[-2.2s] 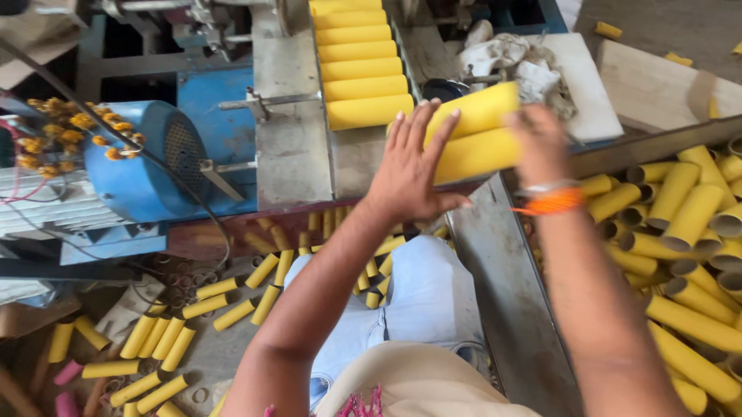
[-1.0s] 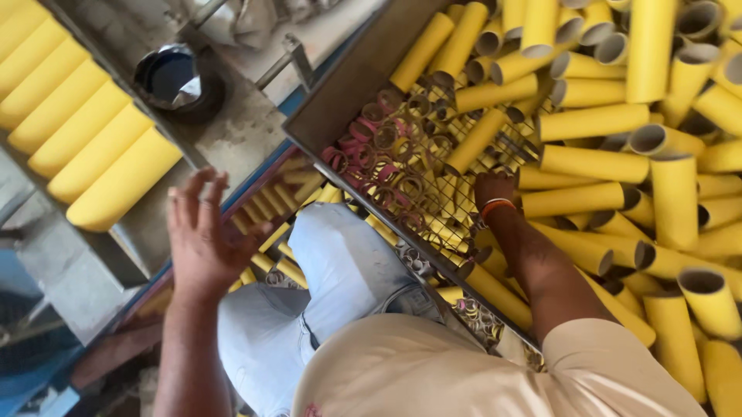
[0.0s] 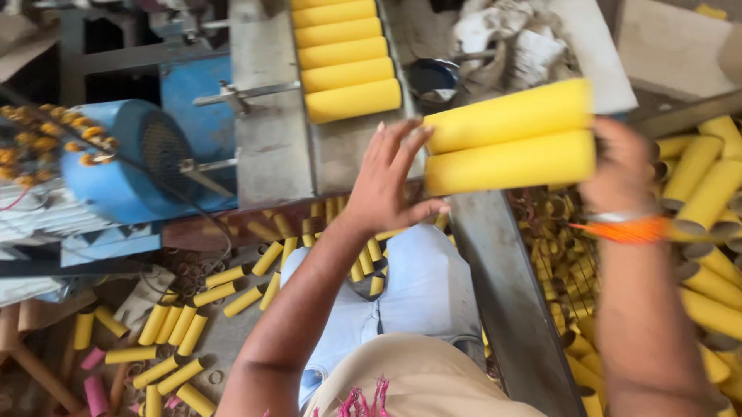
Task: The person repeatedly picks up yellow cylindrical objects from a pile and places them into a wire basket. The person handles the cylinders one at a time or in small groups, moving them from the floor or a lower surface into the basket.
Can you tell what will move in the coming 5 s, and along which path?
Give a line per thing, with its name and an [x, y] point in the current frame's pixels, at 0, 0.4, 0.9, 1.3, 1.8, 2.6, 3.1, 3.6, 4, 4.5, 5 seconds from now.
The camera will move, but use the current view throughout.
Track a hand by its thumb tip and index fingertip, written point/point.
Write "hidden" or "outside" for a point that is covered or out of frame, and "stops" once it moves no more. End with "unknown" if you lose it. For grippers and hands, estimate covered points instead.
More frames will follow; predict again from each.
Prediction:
pair of yellow cardboard tubes: [509, 137] [365, 144] [338, 108] [338, 108] [338, 108] [338, 108] [338, 108] [338, 108] [338, 108] hidden hidden
yellow cardboard tube: hidden hidden hidden hidden hidden [347, 173] [349, 129] stops
pair of yellow cardboard tubes: hidden hidden hidden hidden hidden hidden hidden hidden hidden [605, 208] [398, 151]
left hand: [447, 209]/[426, 129] [375, 183]/[367, 114] [530, 258]/[554, 208] [555, 293]/[567, 259] [569, 288]/[579, 250] [378, 180]/[379, 129] [469, 208]/[474, 174] [532, 239]/[522, 224] [530, 232]/[522, 215] [554, 234]/[547, 161] [381, 161]/[382, 116]
right hand: [567, 145]/[568, 128] [451, 129]/[443, 116] [565, 313]/[572, 305] [584, 322]/[586, 313] [617, 293]/[613, 283] [450, 152]/[451, 136] [581, 269]/[596, 258] [544, 266]/[560, 237] [508, 239]/[514, 221] [642, 208]/[654, 197] [483, 125]/[487, 102]

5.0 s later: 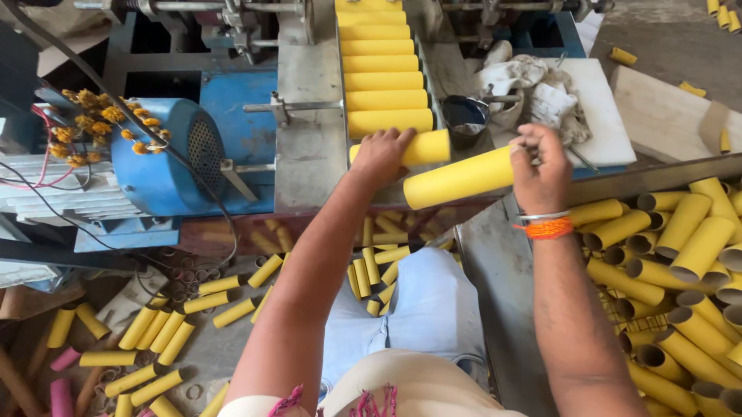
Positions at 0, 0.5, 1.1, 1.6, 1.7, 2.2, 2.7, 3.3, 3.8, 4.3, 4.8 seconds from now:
pair of yellow cardboard tubes: [431, 163] [391, 157] [392, 139] [392, 139] [392, 139] [392, 139] [392, 139] [392, 139] [392, 139] [392, 139] hidden
yellow cardboard tube: hidden hidden hidden hidden hidden [568, 309] [539, 254] [383, 175] [380, 176] [379, 123] [379, 123]
pair of yellow cardboard tubes: hidden hidden hidden hidden hidden hidden hidden [619, 249] [631, 258] [641, 204] [398, 154]
left hand: [409, 172]/[417, 131] [399, 195]/[401, 156] [565, 306]/[573, 280] [560, 306]/[550, 278] [559, 304]/[549, 278] [563, 294]/[560, 271] [532, 278]/[573, 234] [390, 193]/[392, 153] [386, 199]/[386, 162] [393, 191]/[380, 152] [391, 193]/[394, 144]
right hand: [516, 150]/[522, 131] [471, 166]/[481, 157] [579, 327]/[602, 324] [631, 295]/[673, 310] [636, 301]/[663, 306] [594, 325]/[590, 309] [636, 285]/[618, 269] [592, 274]/[601, 278] [629, 290]/[631, 288] [725, 218]/outside [440, 153]/[440, 140]

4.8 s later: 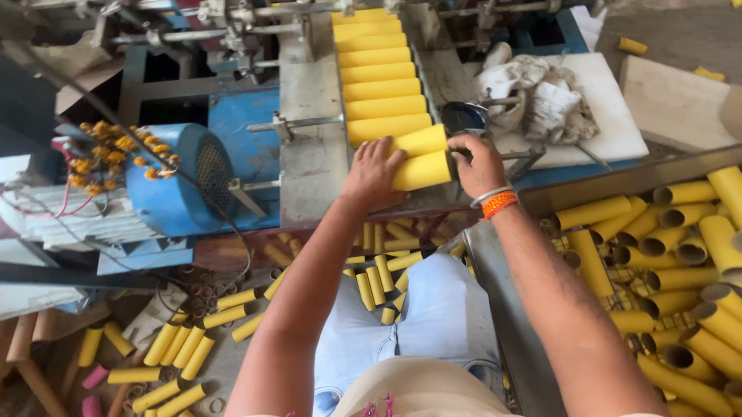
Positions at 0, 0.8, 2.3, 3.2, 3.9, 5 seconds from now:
pair of yellow cardboard tubes: [412, 159] [390, 139] [390, 139] [390, 139] hidden hidden
pair of yellow cardboard tubes: hidden [592, 268] [669, 231] [401, 157] [384, 144] [384, 144]
pair of yellow cardboard tubes: hidden hidden hidden hidden [693, 322] [604, 223]
left hand: [407, 197]/[406, 149] [534, 256]/[552, 223] [589, 246]/[578, 172] [401, 200]/[392, 150] [591, 323]/[585, 301] [566, 282]/[576, 211]
right hand: [452, 154]/[451, 142] [595, 305]/[612, 302] [731, 248]/outside [595, 238]/[594, 233] [698, 338]/[713, 318] [651, 231]/[647, 223]

